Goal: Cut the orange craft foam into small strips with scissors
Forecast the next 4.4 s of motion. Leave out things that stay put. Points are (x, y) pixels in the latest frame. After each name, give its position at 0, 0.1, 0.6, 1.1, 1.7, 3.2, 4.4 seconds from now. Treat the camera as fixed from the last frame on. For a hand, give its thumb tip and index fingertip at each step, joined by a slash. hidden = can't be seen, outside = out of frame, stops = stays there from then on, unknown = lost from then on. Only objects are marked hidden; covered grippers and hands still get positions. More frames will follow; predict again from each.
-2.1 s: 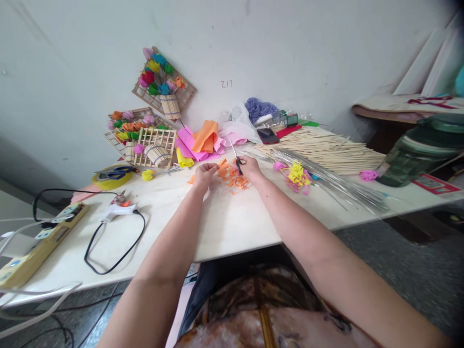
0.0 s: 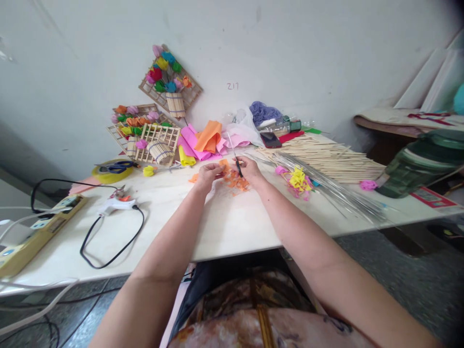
black-handled scissors: (237, 162) (235, 163) (229, 170) (226, 171) (225, 171) (225, 172) (223, 174)
small folded orange craft piece: (222, 164) (220, 161) (211, 158) stops
left hand: (228, 166)/(222, 170) (225, 163)/(220, 167) (212, 158)/(210, 160) (211, 160)/(209, 160) (212, 161)/(211, 161) (210, 161)/(209, 160) (210, 161)/(207, 161)
right hand: (229, 166)/(231, 161) (227, 166)/(229, 164) (221, 169)/(227, 175) (218, 173)/(226, 177) (218, 170)/(224, 177) (214, 170)/(223, 176) (214, 176)/(222, 179)

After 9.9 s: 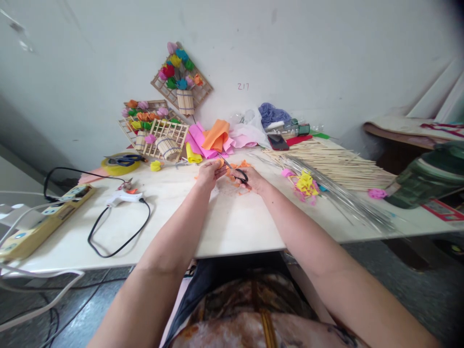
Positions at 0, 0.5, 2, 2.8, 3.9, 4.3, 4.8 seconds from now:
black-handled scissors: (236, 171) (236, 171) (239, 171) (239, 171) (246, 165) stops
small folded orange craft piece: (220, 162) (220, 162) (225, 166) (225, 166) (228, 165) (230, 166) (234, 170)
left hand: (223, 161)/(221, 159) (222, 161)/(221, 162) (226, 161)/(222, 165) (226, 162)/(222, 165) (230, 164)/(226, 167) (235, 167)/(227, 170) (240, 176)/(233, 176)
right hand: (228, 170)/(233, 177) (229, 170)/(232, 177) (231, 170)/(235, 176) (231, 170)/(235, 176) (238, 169)/(241, 169) (241, 168)/(242, 162) (239, 172)/(239, 162)

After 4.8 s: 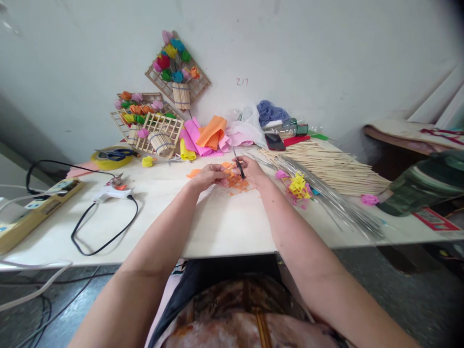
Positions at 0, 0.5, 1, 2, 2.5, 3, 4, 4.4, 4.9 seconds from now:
black-handled scissors: (239, 163) (239, 163) (241, 159) (232, 166) (224, 170) stops
small folded orange craft piece: (227, 169) (226, 168) (227, 165) (215, 158) (210, 157) stops
left hand: (232, 176)/(226, 176) (229, 166)/(224, 169) (232, 165)/(225, 170) (219, 157)/(215, 161) (212, 158)/(210, 157) stops
right hand: (232, 171)/(233, 161) (234, 168)/(236, 159) (234, 166)/(237, 156) (223, 165)/(226, 168) (216, 169)/(223, 175) stops

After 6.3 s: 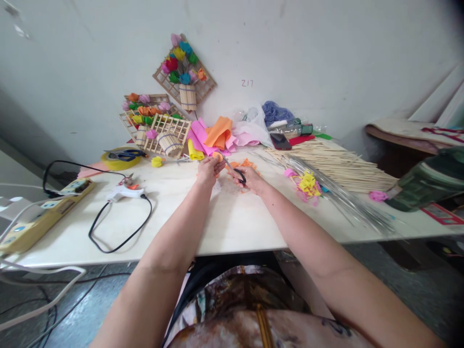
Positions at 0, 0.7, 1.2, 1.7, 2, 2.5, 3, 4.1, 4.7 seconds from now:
black-handled scissors: (235, 171) (237, 171) (238, 170) (244, 165) (242, 167) stops
small folded orange craft piece: (218, 157) (221, 157) (221, 157) (227, 158) stops
left hand: (222, 153)/(216, 158) (224, 156)/(220, 159) (224, 155)/(221, 158) (230, 160)/(229, 161) (231, 159)/(228, 162) (230, 158)/(226, 162) (230, 159)/(226, 162) (230, 158)/(226, 161) (226, 157)/(224, 159)
right hand: (226, 171)/(234, 177) (228, 170)/(235, 175) (229, 170)/(237, 174) (236, 164)/(240, 169) (234, 166)/(238, 172) stops

